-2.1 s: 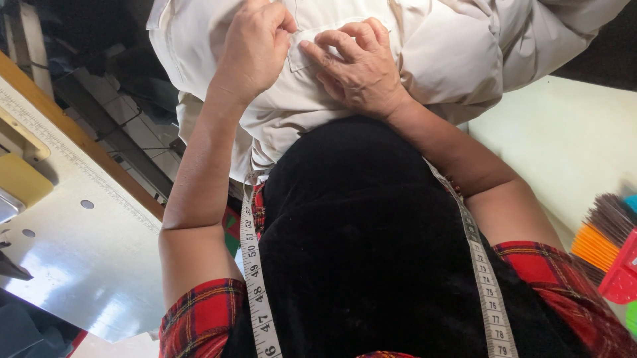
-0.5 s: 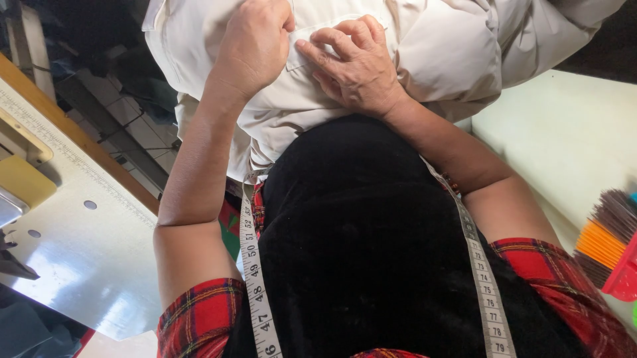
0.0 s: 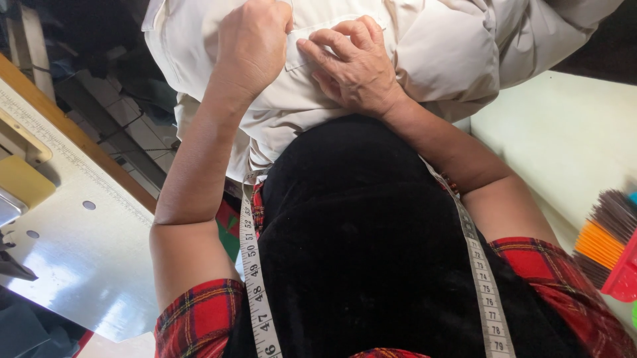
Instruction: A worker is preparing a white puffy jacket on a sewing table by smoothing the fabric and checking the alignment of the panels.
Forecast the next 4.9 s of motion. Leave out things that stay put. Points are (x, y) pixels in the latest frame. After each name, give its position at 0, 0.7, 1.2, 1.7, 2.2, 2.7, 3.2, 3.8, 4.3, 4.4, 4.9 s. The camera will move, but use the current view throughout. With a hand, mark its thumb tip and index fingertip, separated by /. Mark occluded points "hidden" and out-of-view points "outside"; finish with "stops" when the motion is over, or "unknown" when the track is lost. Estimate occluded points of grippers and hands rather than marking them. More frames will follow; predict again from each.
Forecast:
left hand: (273, 33)/(283, 33) (280, 28)/(289, 32) (283, 26)/(291, 31) (284, 26)/(289, 32) (279, 29)/(292, 34) (281, 31)/(294, 32) (278, 31)/(285, 33) (278, 23)/(283, 29) (300, 21)/(303, 32) (299, 18)/(305, 29) (302, 24)/(301, 27)
right hand: (315, 68)/(302, 41) (312, 72)/(308, 33) (313, 72)/(309, 32) (314, 74)/(309, 32) (313, 71)/(311, 33) (316, 71)/(310, 33) (315, 73)/(310, 34) (315, 75)/(308, 38) (314, 74)/(317, 50) (314, 73)/(319, 52) (316, 72)/(312, 42)

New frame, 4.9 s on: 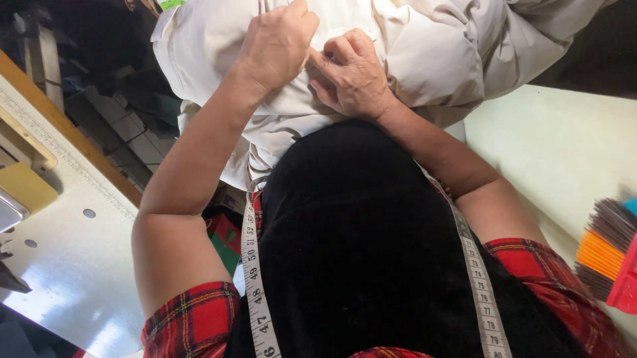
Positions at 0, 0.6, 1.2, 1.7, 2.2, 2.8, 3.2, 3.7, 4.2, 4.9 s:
left hand: (299, 36)/(299, 39) outside/(318, 23) (313, 20)/(317, 30) unknown
right hand: (313, 79)/(309, 50) (313, 81)/(301, 45) (311, 78)/(300, 50) (312, 81)/(298, 44) (300, 90)/(298, 40) (307, 83)/(307, 44) (307, 84)/(306, 43) (309, 80)/(310, 43) stops

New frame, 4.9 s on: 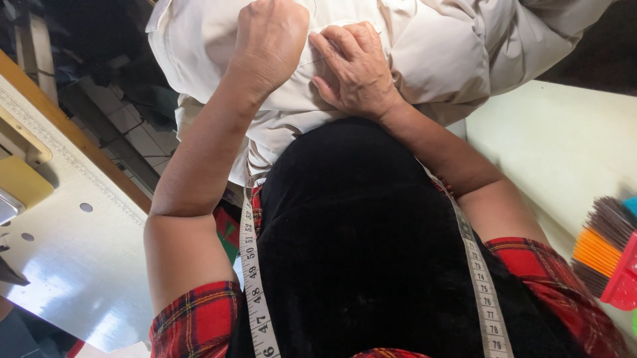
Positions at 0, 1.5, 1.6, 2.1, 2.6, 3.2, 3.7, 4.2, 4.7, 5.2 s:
left hand: (275, 36)/(287, 40) (288, 32)/(298, 33) (288, 33)/(298, 34) (298, 28)/(301, 32) (281, 27)/(285, 35) (301, 34)/(300, 37) (301, 33)/(307, 36) (292, 30)/(299, 33) (304, 34)/(302, 33) (290, 30)/(300, 36)
right hand: (312, 77)/(314, 35) (312, 80)/(316, 35) (312, 80)/(315, 36) (311, 80)/(314, 36) (312, 81)/(314, 35) (313, 80)/(312, 41) (313, 81)/(319, 49) (315, 80)/(319, 45) (315, 80)/(326, 34) (315, 80)/(324, 37)

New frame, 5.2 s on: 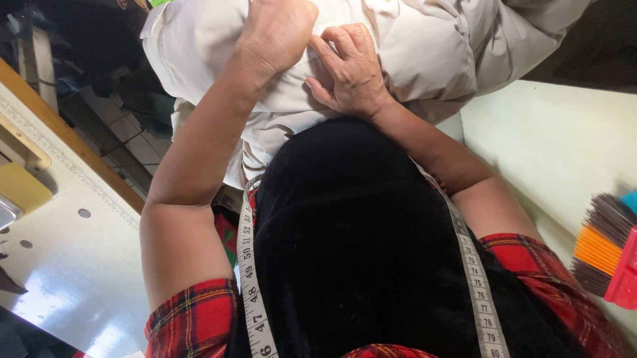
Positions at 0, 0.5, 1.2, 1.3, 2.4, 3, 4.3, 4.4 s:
left hand: (282, 33)/(291, 39) (317, 6)/(306, 16) outside/(318, 31) outside/(322, 28) (278, 2)/(258, 24) (273, 35)/(284, 38) (278, 33)/(288, 35) (279, 35)/(289, 36)
right hand: (305, 78)/(312, 37) (306, 80)/(310, 40) (305, 80)/(298, 47) (304, 80)/(301, 50) (306, 86)/(304, 41) (304, 76)/(300, 39) (305, 76)/(306, 35) (305, 76)/(305, 35)

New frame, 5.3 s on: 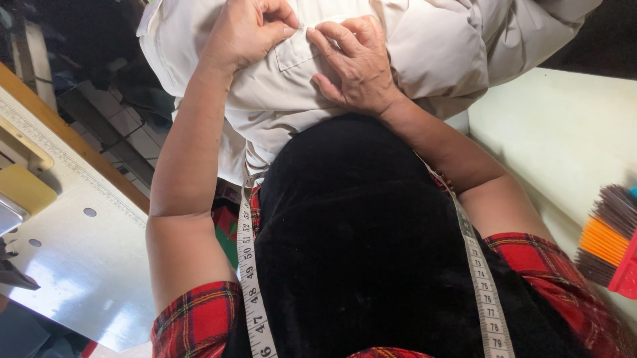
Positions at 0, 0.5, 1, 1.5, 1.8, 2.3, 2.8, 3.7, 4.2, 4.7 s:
left hand: (288, 30)/(297, 30) (288, 29)/(296, 31) (287, 29)/(296, 28) (288, 27)/(298, 26) (291, 26)/(300, 26) (297, 28)/(301, 30) (278, 21)/(287, 23) (292, 24)/(301, 25) (302, 21)/(312, 9) (309, 22)/(305, 25)
right hand: (310, 75)/(310, 30) (318, 59)/(313, 30) (309, 26)/(309, 22) (310, 24)/(310, 21) (309, 22)/(310, 21) (305, 26)/(308, 21) (313, 21)/(313, 14) (316, 33)/(321, 26) (310, 21)/(321, 19) (324, 23)/(331, 26)

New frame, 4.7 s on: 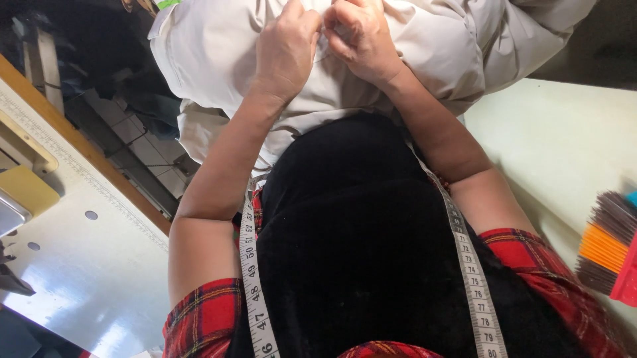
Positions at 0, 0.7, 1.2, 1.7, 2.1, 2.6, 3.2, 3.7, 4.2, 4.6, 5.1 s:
left hand: (313, 29)/(309, 31) (324, 2)/(306, 18) (363, 11)/(357, 34) unknown
right hand: (328, 29)/(334, 32) (302, 99)/(300, 50) (305, 101)/(316, 65) (306, 100)/(310, 50) (306, 96)/(311, 45) (306, 96)/(310, 47) (306, 94)/(310, 46) (307, 94)/(312, 45) stops

